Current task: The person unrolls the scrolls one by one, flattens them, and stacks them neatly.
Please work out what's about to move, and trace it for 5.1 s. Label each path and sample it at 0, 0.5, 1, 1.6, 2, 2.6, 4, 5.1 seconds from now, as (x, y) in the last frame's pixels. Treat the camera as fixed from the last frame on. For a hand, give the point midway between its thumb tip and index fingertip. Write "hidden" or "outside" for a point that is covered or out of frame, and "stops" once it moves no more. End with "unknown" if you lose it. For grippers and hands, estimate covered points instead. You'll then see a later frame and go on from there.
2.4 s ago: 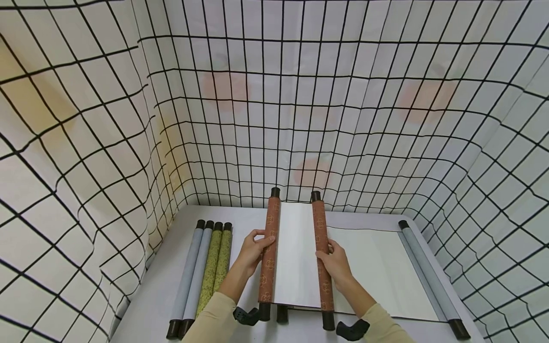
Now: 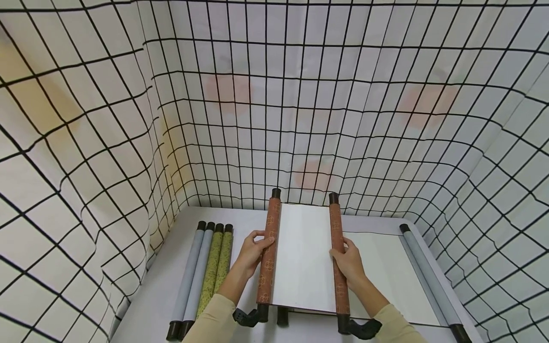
right hand: (339, 243) (338, 242) (344, 241) (346, 241) (349, 239) (351, 241) (356, 239) (361, 239)

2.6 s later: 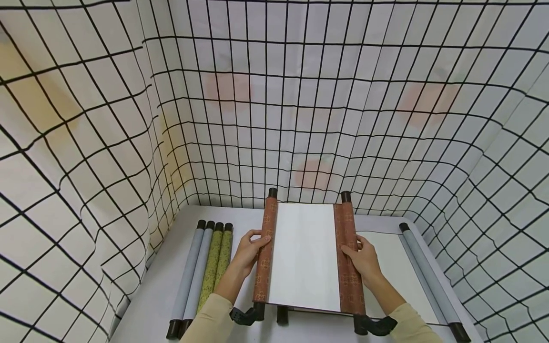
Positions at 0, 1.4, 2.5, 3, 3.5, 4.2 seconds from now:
right hand: (351, 240) (356, 238) (360, 238) stops

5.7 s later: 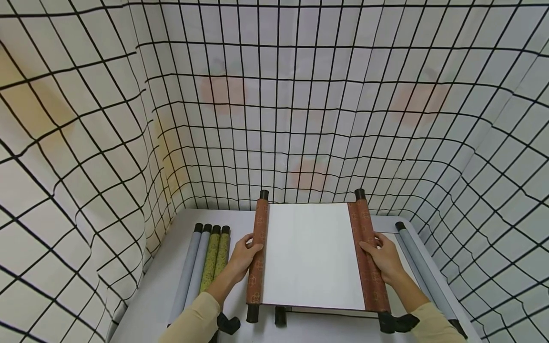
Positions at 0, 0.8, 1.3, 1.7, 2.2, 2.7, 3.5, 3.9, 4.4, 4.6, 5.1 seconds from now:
right hand: (367, 236) (368, 232) (370, 230) (372, 231) (370, 233) (374, 233) (380, 232) (379, 233) (382, 234) (383, 235) (387, 234)

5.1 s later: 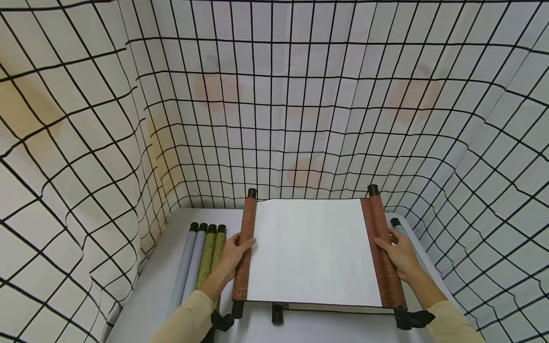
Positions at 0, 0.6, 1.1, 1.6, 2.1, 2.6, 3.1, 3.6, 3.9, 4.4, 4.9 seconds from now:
right hand: (383, 231) (385, 231) (387, 232) (390, 233) (388, 234) (390, 233) (392, 233) (395, 234) stops

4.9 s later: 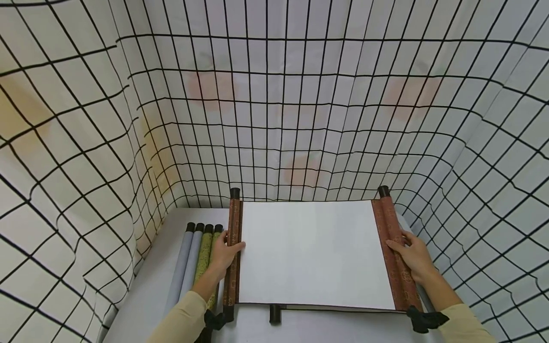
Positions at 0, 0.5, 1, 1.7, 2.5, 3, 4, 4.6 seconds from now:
reddish-brown scroll with white paper: (316, 252) (318, 254) (320, 254) (328, 256) (326, 264) stops
left hand: (242, 235) (240, 234) (244, 234) (254, 237) (258, 246) (262, 245) stops
right hand: (397, 234) (402, 235) (405, 234) (407, 239) (404, 249) stops

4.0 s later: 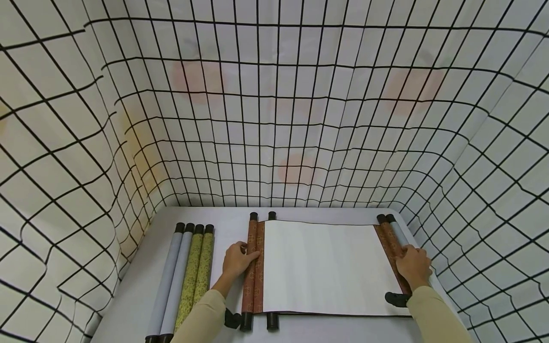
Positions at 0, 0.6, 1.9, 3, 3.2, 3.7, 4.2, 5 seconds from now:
left hand: (258, 249) (257, 247) (239, 231) (206, 229) (201, 231) (189, 240) (185, 250) (193, 253)
right hand: (404, 251) (404, 253) (383, 226) (314, 216) (301, 217) (265, 228) (240, 246) (217, 268)

